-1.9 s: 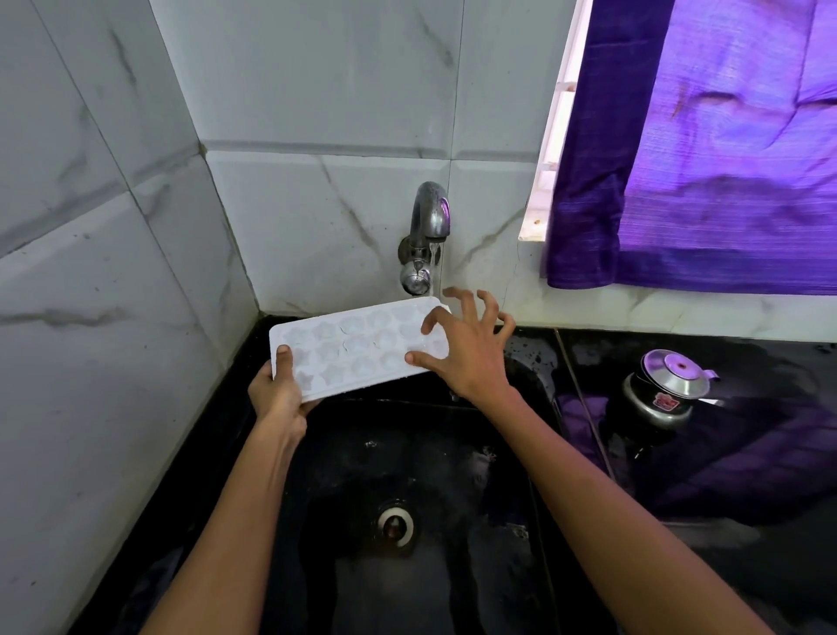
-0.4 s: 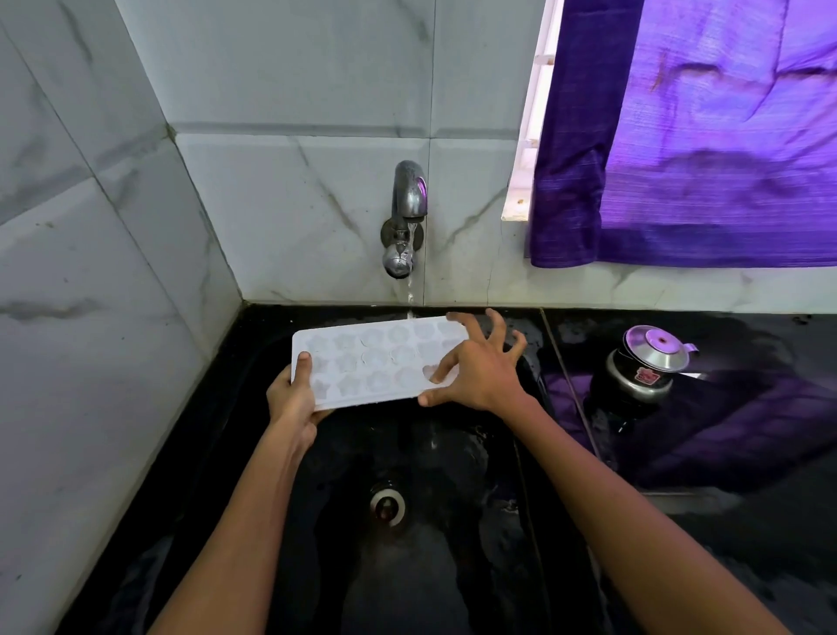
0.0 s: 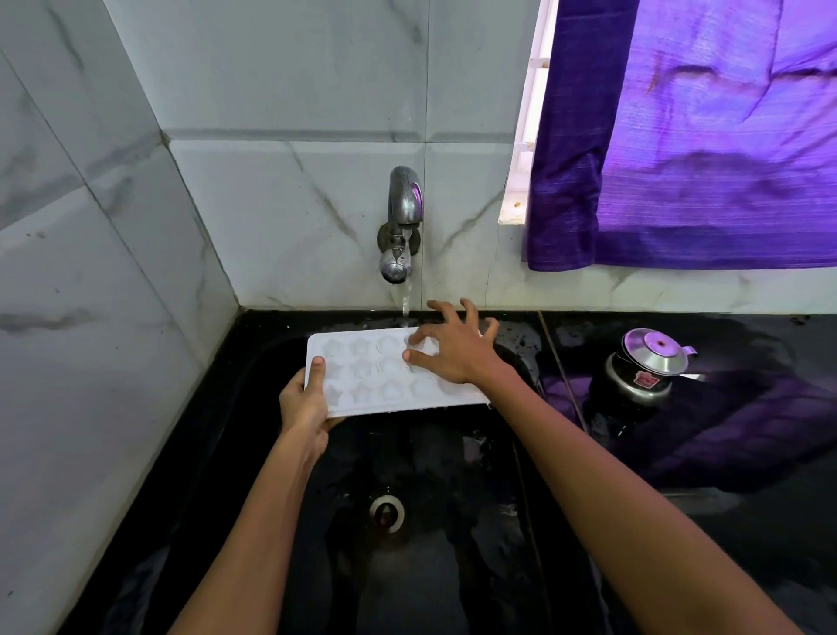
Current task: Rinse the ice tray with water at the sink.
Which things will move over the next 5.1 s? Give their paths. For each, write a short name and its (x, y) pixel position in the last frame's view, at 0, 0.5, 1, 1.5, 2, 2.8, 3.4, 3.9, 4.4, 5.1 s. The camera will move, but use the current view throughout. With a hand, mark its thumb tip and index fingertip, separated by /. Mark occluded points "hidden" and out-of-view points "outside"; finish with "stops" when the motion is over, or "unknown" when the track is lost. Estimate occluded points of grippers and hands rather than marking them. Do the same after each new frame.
white plastic ice tray: (396, 371) (386, 370) (384, 369) (382, 358) (388, 353) (374, 340) (393, 352) (425, 365) (418, 365) (416, 370)
left hand: (319, 357)/(326, 360) (309, 359)/(318, 360) (305, 359)/(314, 361) (307, 351)/(316, 355) (314, 349)/(322, 351) (302, 350)/(312, 353) (318, 352)/(328, 353) (343, 358)/(353, 360) (333, 357)/(341, 360) (332, 359)/(340, 361)
right hand: (401, 354)/(406, 344) (400, 351)/(398, 352) (397, 348)/(409, 342) (381, 398)/(398, 354) (389, 394)/(405, 347) (384, 370)/(396, 348) (404, 390)/(422, 372) (399, 354)/(407, 339) (387, 354)/(397, 344) (389, 357)/(402, 345)

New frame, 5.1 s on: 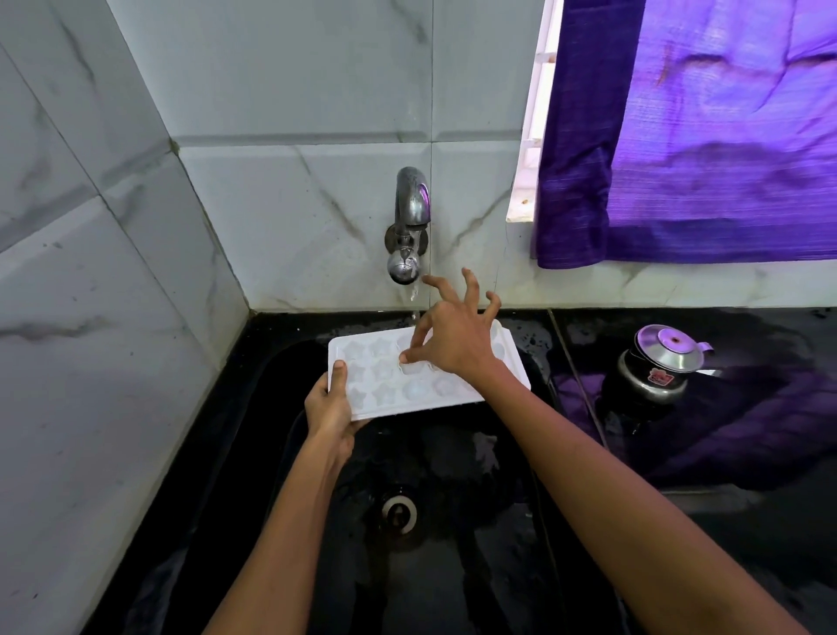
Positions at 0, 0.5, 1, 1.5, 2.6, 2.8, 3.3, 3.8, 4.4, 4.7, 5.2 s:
white plastic ice tray: (426, 371) (424, 355) (434, 353) (423, 355) (415, 328) (419, 332) (448, 343) (452, 355) (453, 360) (453, 347) (453, 341)
left hand: (342, 361)/(351, 363) (344, 350)/(354, 351) (351, 351)/(361, 351) (344, 353)/(352, 352) (340, 327)/(349, 329) (346, 329)/(355, 331) (364, 338)/(378, 339) (368, 343)/(379, 348) (369, 346)/(382, 351) (370, 340)/(382, 342) (375, 332)/(387, 335)
right hand: (398, 358)/(411, 346) (381, 399)/(399, 346) (391, 397)/(409, 350) (385, 400)/(402, 347) (394, 361)/(406, 345) (398, 366)/(408, 354) (391, 331)/(416, 326) (396, 343)/(406, 333) (403, 346)/(407, 337) (393, 349)/(402, 348) (401, 352)/(406, 344)

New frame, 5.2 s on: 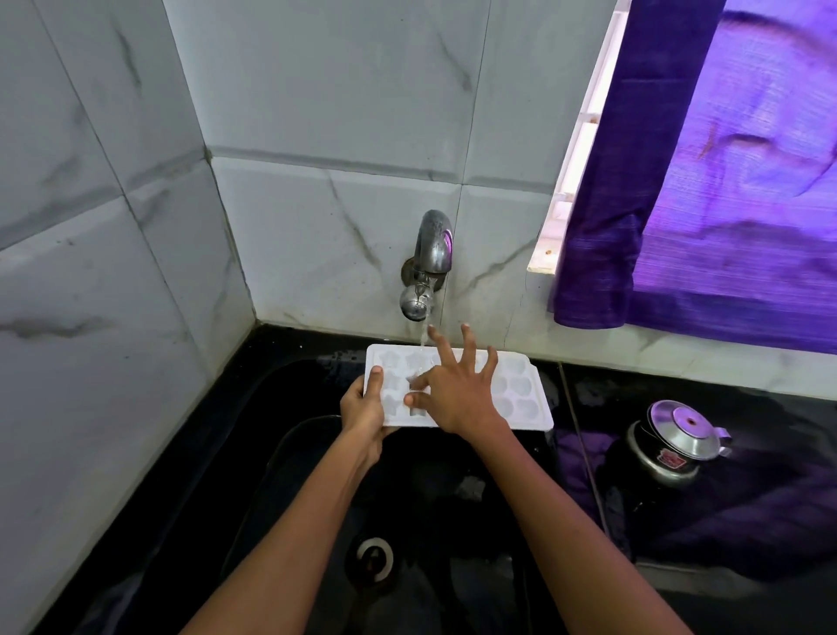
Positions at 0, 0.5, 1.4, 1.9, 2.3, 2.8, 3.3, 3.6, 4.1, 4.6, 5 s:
white plastic ice tray: (456, 388) (453, 390) (460, 392) (473, 401) (482, 417) (483, 424) (473, 410) (485, 408) (477, 409) (470, 409) (461, 409)
left hand: (378, 367)/(389, 371) (371, 370)/(384, 374) (381, 375)/(392, 379) (378, 388)/(396, 386) (390, 397)/(409, 395) (390, 403)/(408, 402) (386, 392)/(405, 392) (396, 390)/(415, 390) (390, 390)/(408, 390) (381, 389)/(397, 394) (372, 389)/(389, 394)
right hand: (401, 393)/(407, 383) (396, 399)/(411, 391) (405, 435)/(412, 415) (383, 401)/(398, 380) (394, 398)/(411, 384) (396, 408)/(409, 397) (386, 414)/(398, 401) (399, 415)/(411, 403) (393, 414)/(401, 405) (387, 430)/(387, 426) (378, 435)/(383, 428)

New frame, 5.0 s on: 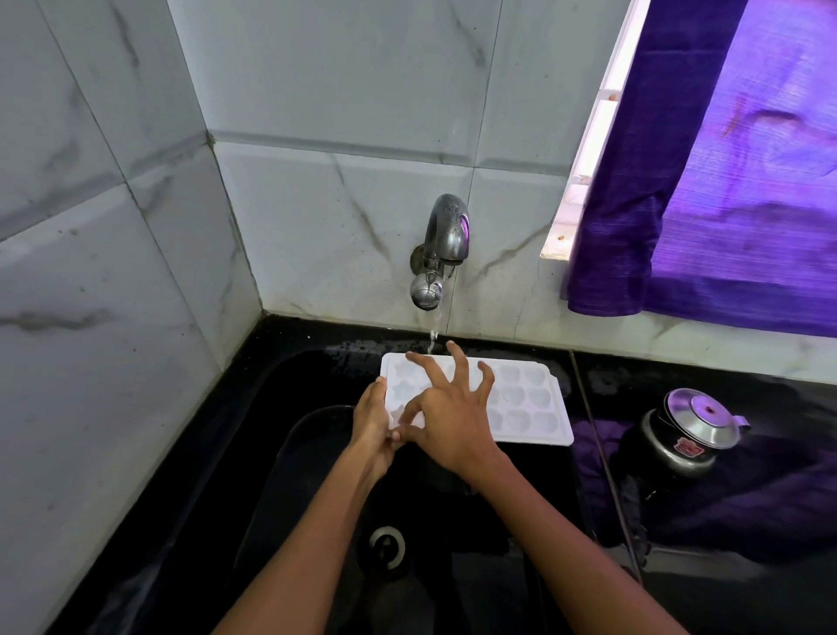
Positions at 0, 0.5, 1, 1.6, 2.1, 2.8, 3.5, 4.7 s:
white plastic ice tray: (473, 399) (449, 397) (414, 393) (401, 390) (394, 408) (405, 446) (403, 563) (387, 602)
left hand: (383, 380)/(400, 384) (358, 376)/(377, 378) (323, 372)/(347, 373) (313, 371)/(338, 372) (298, 385)/(324, 383) (305, 413)/(328, 412) (313, 529)/(327, 542) (269, 565)/(270, 508)
right hand: (391, 426)/(395, 419) (422, 360)/(418, 365) (396, 271)/(409, 273) (402, 284)/(407, 286) (465, 338)/(448, 343) (504, 437)/(493, 437) (494, 569)/(492, 560) (534, 596)/(533, 623)

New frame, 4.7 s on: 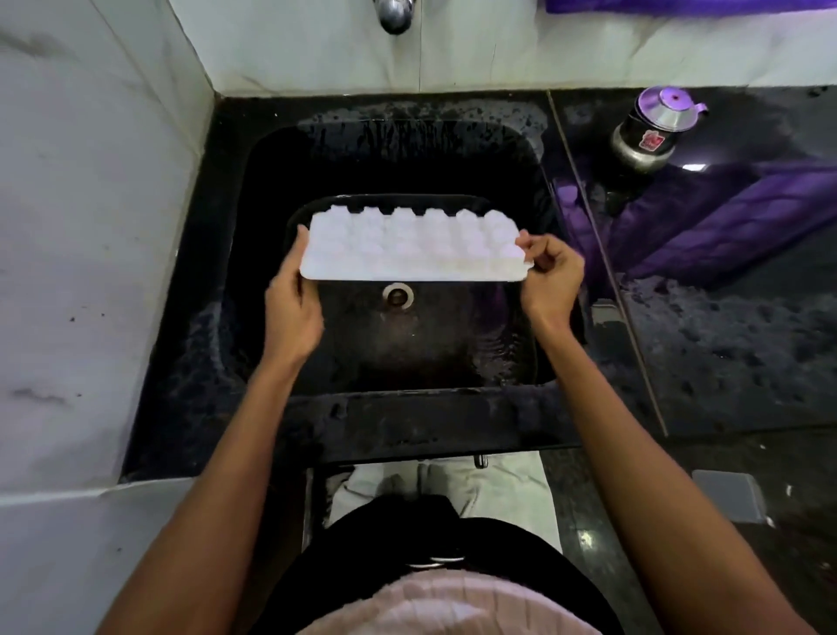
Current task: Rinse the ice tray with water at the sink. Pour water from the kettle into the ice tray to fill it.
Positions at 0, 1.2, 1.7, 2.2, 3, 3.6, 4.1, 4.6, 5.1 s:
white plastic ice tray: (415, 246) (399, 206) (405, 214) (670, 200) (722, 286) stops
small steel kettle with lid: (655, 128) (655, 128) (655, 128) (655, 128) (655, 128) (655, 128) (655, 128) (656, 130) (836, 116)
left hand: (312, 261)/(299, 226) (262, 236)/(258, 182) (266, 272)/(252, 233) (529, 184)/(492, 190) (636, 301)/(615, 279) (695, 166)/(627, 167) (689, 95)/(614, 120) (681, 124)/(632, 122) outside/(812, 74)
right hand: (523, 258)/(524, 256) (534, 239)/(519, 219) (551, 229)/(534, 206) (753, 205)/(803, 148) (791, 277)/(784, 268) outside (709, 79)/(697, 93) (696, 102)/(698, 121) outside

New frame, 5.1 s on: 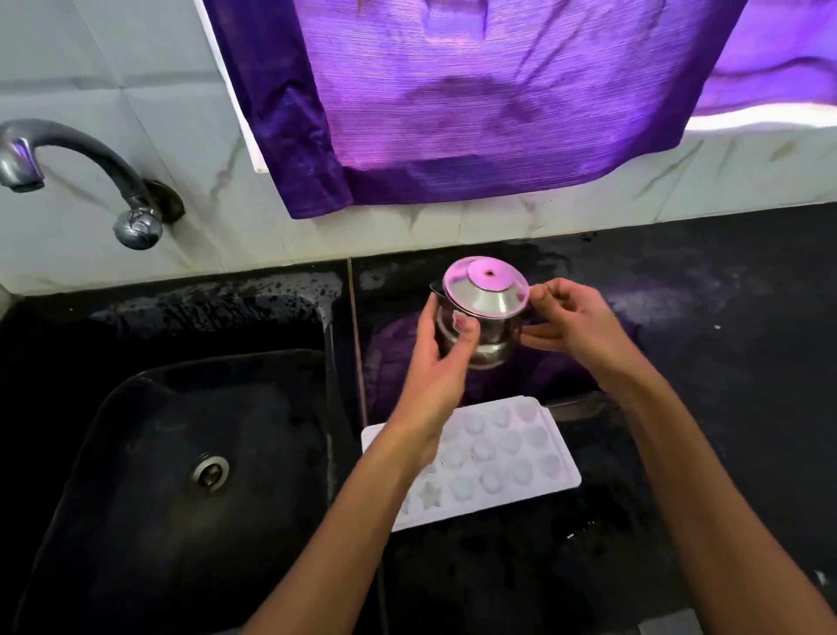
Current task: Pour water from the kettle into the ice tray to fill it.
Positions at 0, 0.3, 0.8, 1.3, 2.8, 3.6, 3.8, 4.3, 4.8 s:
small steel kettle with lid: (483, 312) (590, 375) (631, 413) (618, 412) (631, 445) (638, 442) (640, 440) (657, 472) (657, 480)
left hand: (478, 314)/(445, 281) (584, 409)/(542, 350) (647, 432)/(593, 387) (625, 426)/(587, 393) (647, 489)/(600, 422) (657, 487)/(609, 419) (660, 491)/(603, 413) (680, 545)/(614, 446) (680, 556)/(627, 459)
right hand: (529, 286)/(527, 301) (648, 351)/(649, 367) (675, 390)/(684, 405) (655, 388)/(673, 400) (672, 423)/(688, 436) (681, 416)/(696, 429) (691, 422)/(702, 435) (707, 452)/(724, 468) (699, 457)/(719, 471)

